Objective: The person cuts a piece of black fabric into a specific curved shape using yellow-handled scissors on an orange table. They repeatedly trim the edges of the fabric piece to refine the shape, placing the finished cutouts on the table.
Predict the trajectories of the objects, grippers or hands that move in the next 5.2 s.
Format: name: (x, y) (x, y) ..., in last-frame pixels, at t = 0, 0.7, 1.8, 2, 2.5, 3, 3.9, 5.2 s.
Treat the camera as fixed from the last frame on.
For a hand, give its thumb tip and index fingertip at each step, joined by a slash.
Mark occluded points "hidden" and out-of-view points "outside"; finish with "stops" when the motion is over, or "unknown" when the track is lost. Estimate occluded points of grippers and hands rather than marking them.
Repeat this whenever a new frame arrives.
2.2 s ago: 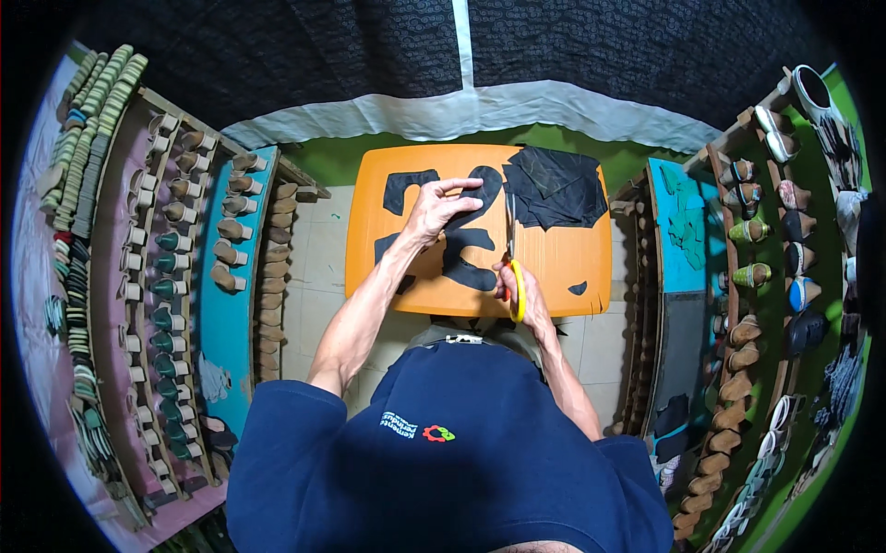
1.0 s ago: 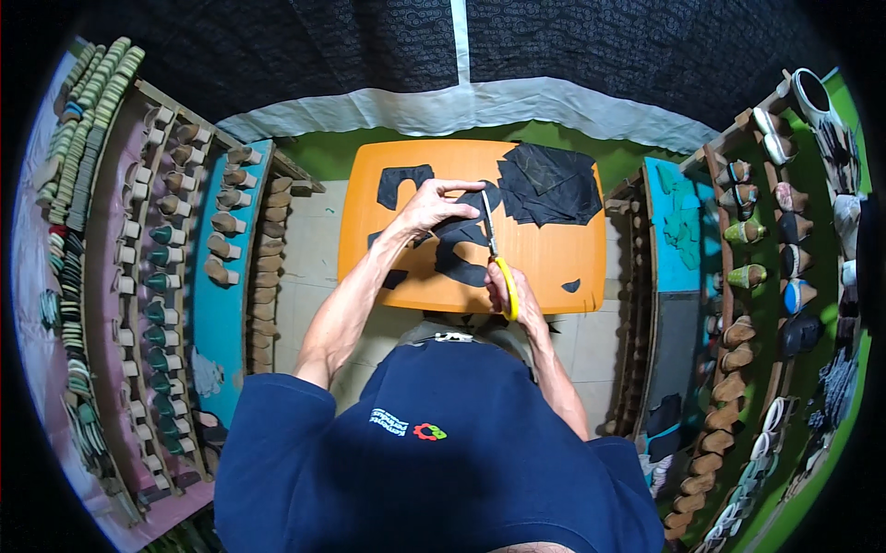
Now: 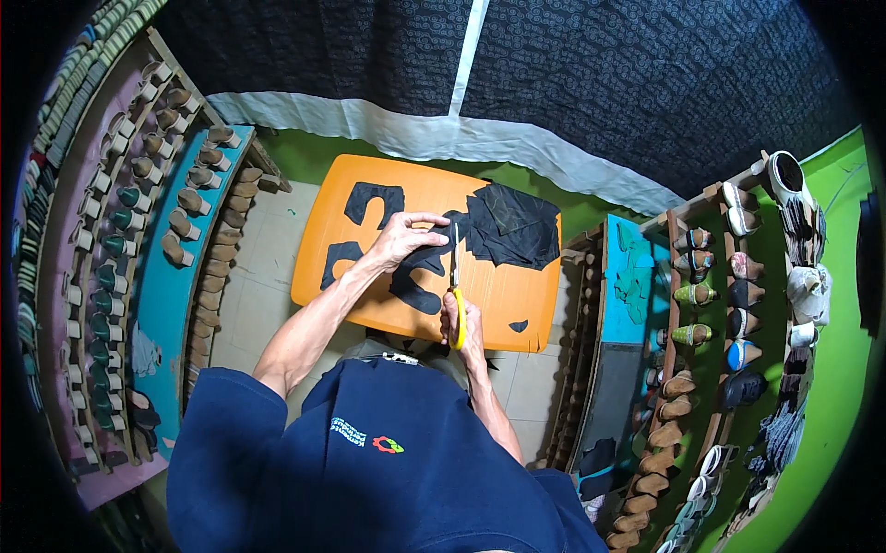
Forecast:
yellow-handled scissors: (455, 283) (460, 278) (509, 256) (504, 255) (500, 272) (519, 287) (505, 323) (446, 290)
curved black fabric piece: (443, 235) (443, 252) (464, 302) (456, 298) (453, 299) (495, 299) stops
curved black fabric piece: (410, 283) (410, 283) (410, 283) (410, 283) (410, 283) (410, 283) (453, 271) (475, 251)
left hand: (442, 243)/(448, 222) (444, 254)/(451, 234) (446, 304)/(448, 249) (446, 293)/(456, 270) (443, 313)/(449, 277) (401, 315)/(403, 298) (414, 296)/(411, 284) (429, 254)/(451, 221)
right hand: (445, 293)/(443, 313) (453, 284)/(449, 307) (473, 270)/(485, 266) (480, 259)/(480, 266) (462, 289)/(476, 283) (507, 303)/(519, 302) (494, 340)/(510, 328) (441, 301)/(437, 317)

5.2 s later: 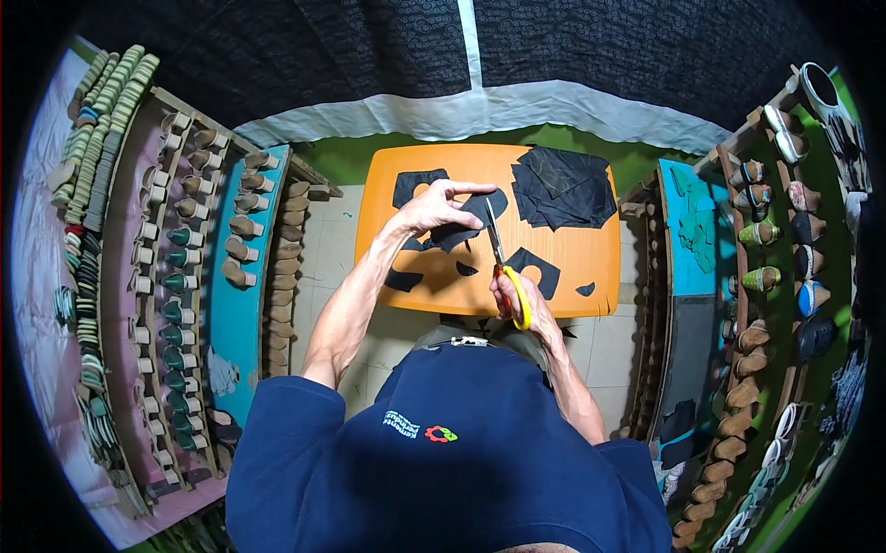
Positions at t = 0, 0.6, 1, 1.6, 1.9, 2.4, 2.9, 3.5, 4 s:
yellow-handled scissors: (501, 263) (505, 263) (505, 266) (509, 265) (511, 262) (513, 259) (513, 259) (514, 257) (545, 249)
curved black fabric piece: (473, 216) (484, 220) (486, 227) (490, 230) (493, 226) (497, 231) (500, 234) stops
left hand: (477, 229)/(493, 192) (485, 225)/(499, 189) (489, 226)/(495, 198) (493, 230)/(501, 199) (495, 227)/(500, 194) (493, 226)/(497, 209) (494, 230)/(497, 217) (490, 229)/(494, 214) (489, 244)/(497, 209)
right hand: (497, 275)/(497, 292) (501, 277)/(504, 295) (510, 277)/(498, 295) (507, 277)/(505, 296) (511, 271)/(503, 295) (514, 269)/(499, 285) (507, 269)/(500, 284) (507, 269)/(510, 288) (516, 259)/(522, 266)

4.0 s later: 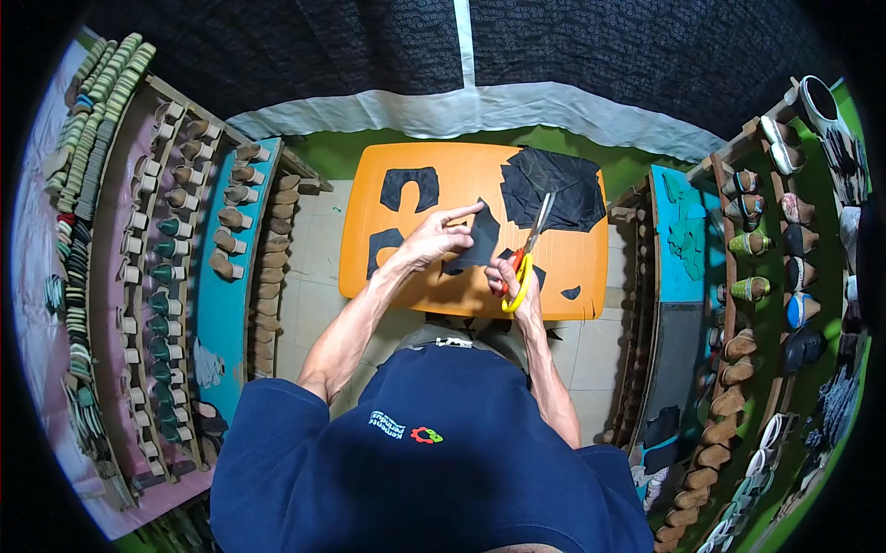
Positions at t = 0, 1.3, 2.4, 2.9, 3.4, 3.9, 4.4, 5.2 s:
yellow-handled scissors: (527, 250) (501, 265) (492, 260) (496, 256) (493, 263) (489, 263) (492, 263) (495, 257)
curved black fabric piece: (479, 238) (459, 196) (466, 201) (472, 207) (466, 198) (464, 199) (465, 198) (472, 207)
left hand: (471, 245)/(480, 210) (467, 211)/(469, 182) (471, 210)/(473, 182) (478, 223)/(477, 188) (473, 221)/(471, 177) (470, 226)/(470, 182) (471, 217)/(468, 177) (478, 224)/(476, 188)
right hand: (498, 261)/(504, 268) (487, 278)/(492, 285) (475, 278)/(492, 295) (479, 269)/(490, 283) (483, 277)/(485, 288) (476, 278)/(487, 291) (477, 280)/(493, 297) (480, 271)/(495, 289)

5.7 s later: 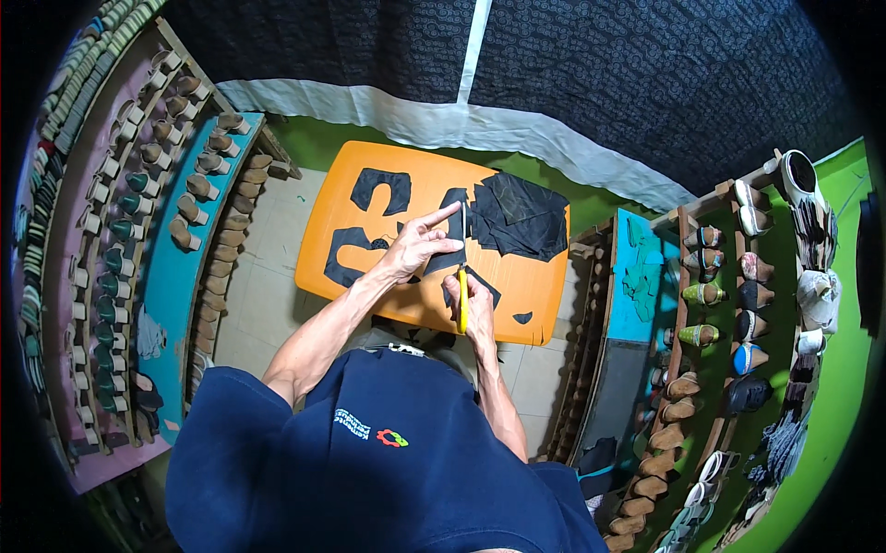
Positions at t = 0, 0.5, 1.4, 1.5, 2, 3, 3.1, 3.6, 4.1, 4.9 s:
yellow-handled scissors: (462, 267) (464, 268) (466, 266) (466, 265) (461, 281) (481, 265) (486, 262) (480, 261) (462, 270) (462, 268)
curved black fabric piece: (450, 231) (453, 233) (453, 240) (451, 239) (436, 228) (435, 251) (441, 253) (439, 237) (446, 225) (443, 227)
left hand: (456, 248)/(458, 208) (459, 255)/(461, 210) (458, 264)/(459, 220) (455, 253)/(457, 223) (433, 241)/(446, 223) (437, 256)/(428, 218) (440, 256)/(434, 225) (441, 246)/(445, 227) (453, 239)/(455, 210) (453, 243)/(455, 213)
right hand: (443, 277)/(451, 294) (447, 275)/(454, 295) (450, 270)/(453, 290) (450, 271)/(455, 293) (454, 289)/(449, 306) (441, 277)/(461, 273) (445, 272)/(464, 270) (468, 268)/(461, 285) (445, 278)/(447, 293) (445, 276)/(453, 296)

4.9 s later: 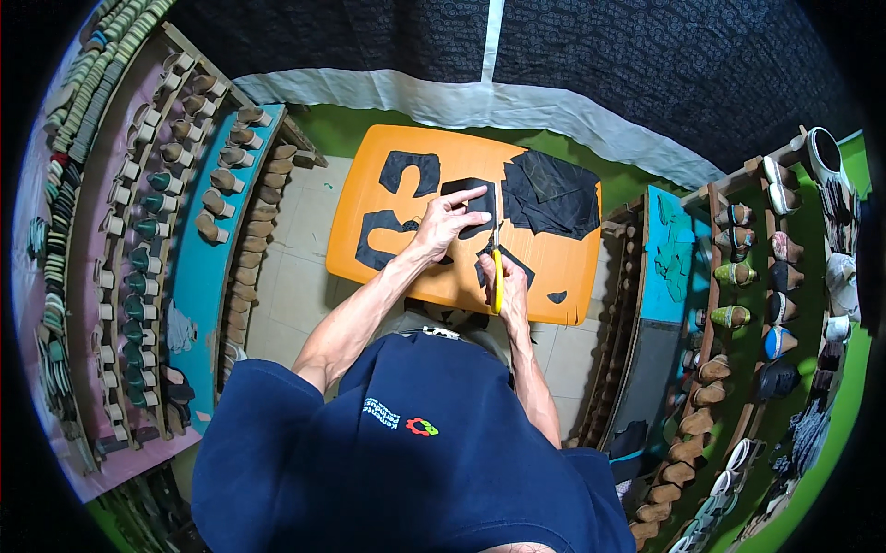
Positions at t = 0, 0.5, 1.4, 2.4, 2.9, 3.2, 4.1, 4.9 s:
yellow-handled scissors: (496, 247) (495, 248) (536, 263) (538, 274) (540, 276) (542, 277) (548, 245) (518, 300)
curved black fabric piece: (512, 264) (512, 264) (512, 264) (512, 264) (512, 264) (512, 264) (513, 259) (459, 235)
curved black fabric piece: (475, 206) (467, 220) (480, 254) (492, 266) (487, 162) (478, 164) stops
left hand: (486, 222)/(487, 191) (478, 239)/(475, 203) (433, 259)/(435, 245) (475, 261)/(475, 255) (475, 165)/(474, 160) (459, 223)/(450, 198) (501, 259)/(502, 260) (461, 258)/(468, 245)
right hand: (479, 256)/(487, 276) (480, 254)/(484, 276) (514, 279)/(523, 281) (521, 285)/(545, 287) (522, 288)/(546, 284) (530, 292)/(545, 286) (523, 264)/(538, 261) (503, 308)/(511, 317)

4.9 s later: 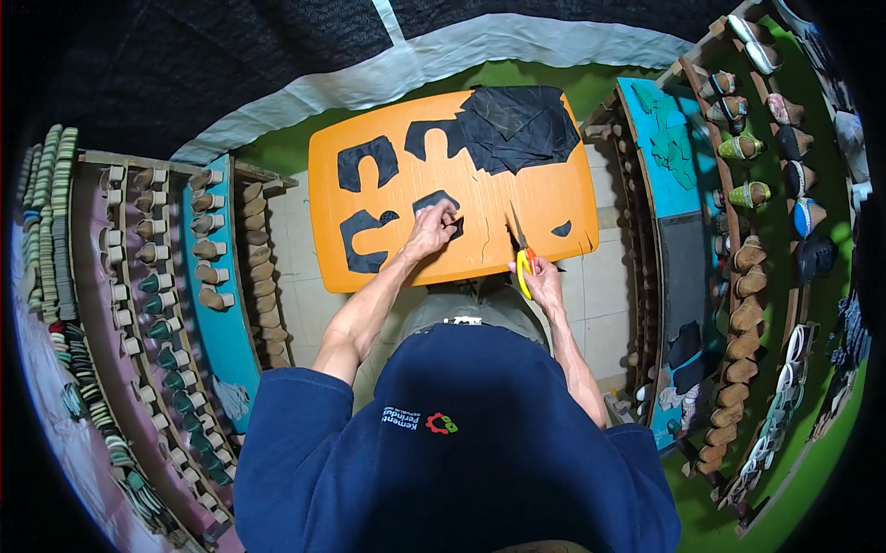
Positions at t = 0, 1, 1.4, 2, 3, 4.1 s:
yellow-handled scissors: (523, 247) (474, 223) (477, 223) (475, 209) (492, 211) (483, 228)
curved black fabric piece: (438, 207) (418, 185) (422, 185) (440, 166) (442, 160) (433, 197)
left hand: (451, 227)/(452, 211) (434, 186)/(443, 143) (440, 181)/(445, 145) (452, 166)/(435, 135) (446, 165)/(442, 150) (444, 198)/(445, 183)
right hand: (510, 263)/(523, 266) (471, 237)/(481, 257) (474, 236)/(480, 254) (461, 221)/(469, 239) (483, 223)/(477, 242) (478, 240)/(485, 258)

